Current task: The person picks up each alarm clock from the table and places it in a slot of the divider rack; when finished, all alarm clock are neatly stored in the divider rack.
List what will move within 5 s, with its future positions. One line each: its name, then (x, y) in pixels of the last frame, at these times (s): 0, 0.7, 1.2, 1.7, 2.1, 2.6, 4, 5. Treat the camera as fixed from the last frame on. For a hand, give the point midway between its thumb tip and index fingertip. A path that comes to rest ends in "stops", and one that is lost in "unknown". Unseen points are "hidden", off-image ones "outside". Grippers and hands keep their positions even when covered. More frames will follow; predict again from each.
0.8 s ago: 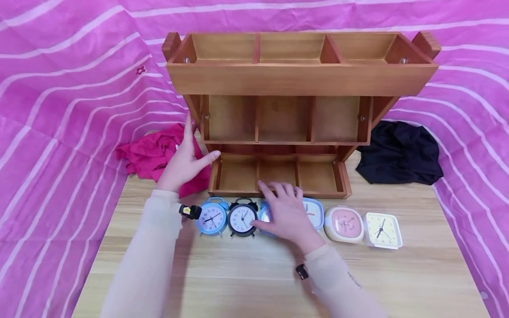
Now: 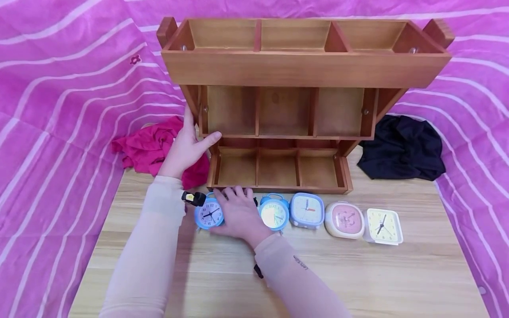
round blue alarm clock: (209, 214) (209, 213) (209, 215) (209, 210) (216, 197) (231, 174) (234, 172) (236, 171)
right hand: (207, 211) (204, 215) (204, 217) (205, 213) (211, 199) (227, 176) (230, 172) (224, 170)

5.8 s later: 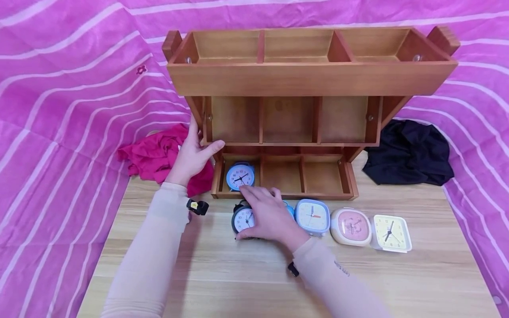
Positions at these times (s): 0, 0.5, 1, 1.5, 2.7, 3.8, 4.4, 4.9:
black twin-bell alarm clock: (247, 220) (247, 220) (247, 220) (247, 221) (263, 198) (281, 173) stops
right hand: (233, 213) (238, 223) (239, 224) (238, 223) (255, 200) (275, 174) stops

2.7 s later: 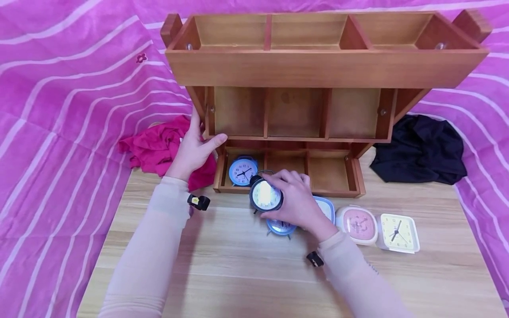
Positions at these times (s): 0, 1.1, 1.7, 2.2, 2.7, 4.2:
black twin-bell alarm clock: (266, 194) (286, 169) (286, 171) stops
right hand: (258, 196) (279, 170) (280, 172) (281, 172) (279, 172) (276, 206)

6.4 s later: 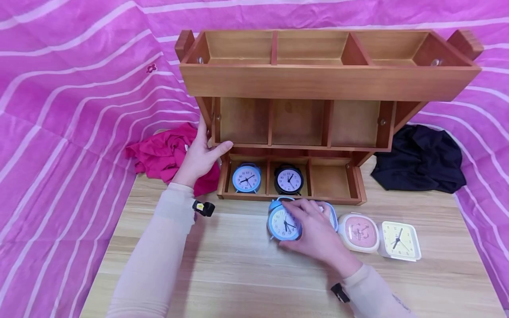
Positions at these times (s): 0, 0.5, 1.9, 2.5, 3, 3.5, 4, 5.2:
light blue twin-bell alarm clock: (285, 223) (306, 204) (334, 179) stops
right hand: (279, 224) (300, 205) (330, 180) (327, 181) (325, 180) (326, 181) (326, 180) (310, 221)

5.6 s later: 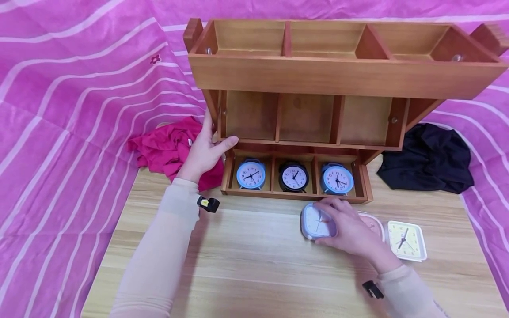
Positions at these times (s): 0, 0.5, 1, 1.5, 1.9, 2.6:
square periwinkle alarm clock: (319, 222) (316, 226) (316, 225) (311, 196) (301, 158) (254, 111)
right hand: (313, 224) (311, 227) (310, 225) (305, 199) (295, 159) (249, 110)

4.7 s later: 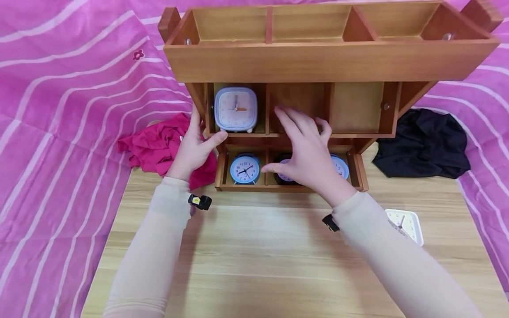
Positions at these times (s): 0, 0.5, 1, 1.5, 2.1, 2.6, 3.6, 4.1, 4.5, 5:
pink and cream alarm clock: hidden (356, 220) (356, 220) (357, 221) (355, 220) (360, 191) (307, 116) (293, 109) stops
right hand: (265, 140) (317, 170) (348, 212) (351, 222) (349, 222) (354, 195) (299, 120) (284, 109) (284, 106) (286, 105)

